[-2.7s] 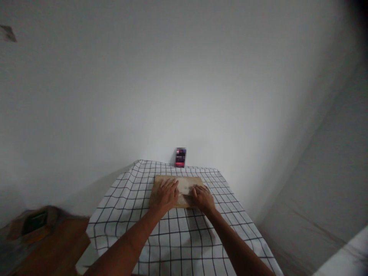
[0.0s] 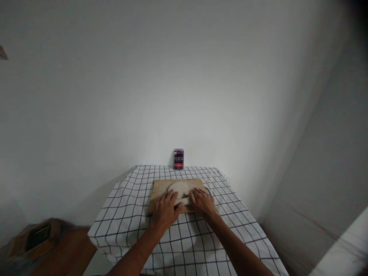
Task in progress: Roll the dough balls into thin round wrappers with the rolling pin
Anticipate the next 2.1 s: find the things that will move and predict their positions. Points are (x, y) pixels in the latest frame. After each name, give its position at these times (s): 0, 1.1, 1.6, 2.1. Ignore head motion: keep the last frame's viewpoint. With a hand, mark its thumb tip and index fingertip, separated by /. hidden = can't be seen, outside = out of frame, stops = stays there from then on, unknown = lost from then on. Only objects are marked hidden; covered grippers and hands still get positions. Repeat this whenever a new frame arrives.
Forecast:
pale wooden rolling pin: (183, 202) (181, 184) (181, 186) (181, 189)
left hand: (180, 203)/(179, 194) (172, 175)/(172, 177) (172, 179)/(173, 181) (172, 183)/(173, 181)
right hand: (190, 193)/(190, 194) (189, 170)/(189, 173) (189, 177)/(190, 178) (190, 181)/(191, 183)

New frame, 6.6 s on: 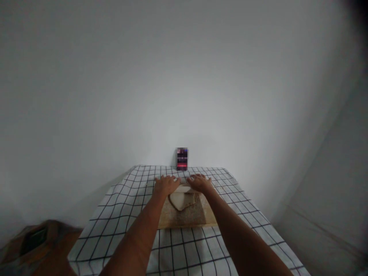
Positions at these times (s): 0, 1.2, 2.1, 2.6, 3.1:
pale wooden rolling pin: (183, 189) (185, 220) (184, 202) (185, 193) (183, 190)
left hand: (180, 179)/(176, 179) (181, 231)/(179, 207) (181, 200)/(179, 192) unknown
right hand: (188, 179)/(190, 177) (187, 220)/(193, 200) unknown

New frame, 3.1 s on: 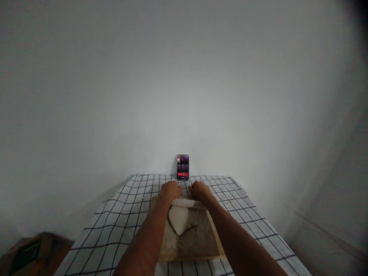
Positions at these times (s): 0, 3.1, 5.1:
left hand: (180, 186)/(177, 189) (176, 198)/(177, 191) (169, 212)/(170, 206)
right hand: (190, 187)/(192, 190) (203, 200)/(200, 199) (197, 203)/(197, 200)

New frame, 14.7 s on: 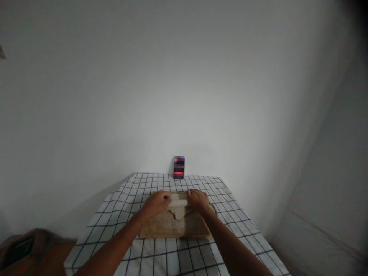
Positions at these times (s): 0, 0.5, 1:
right hand: (189, 193)/(188, 195) (205, 173)/(193, 177) (185, 185)/(185, 192)

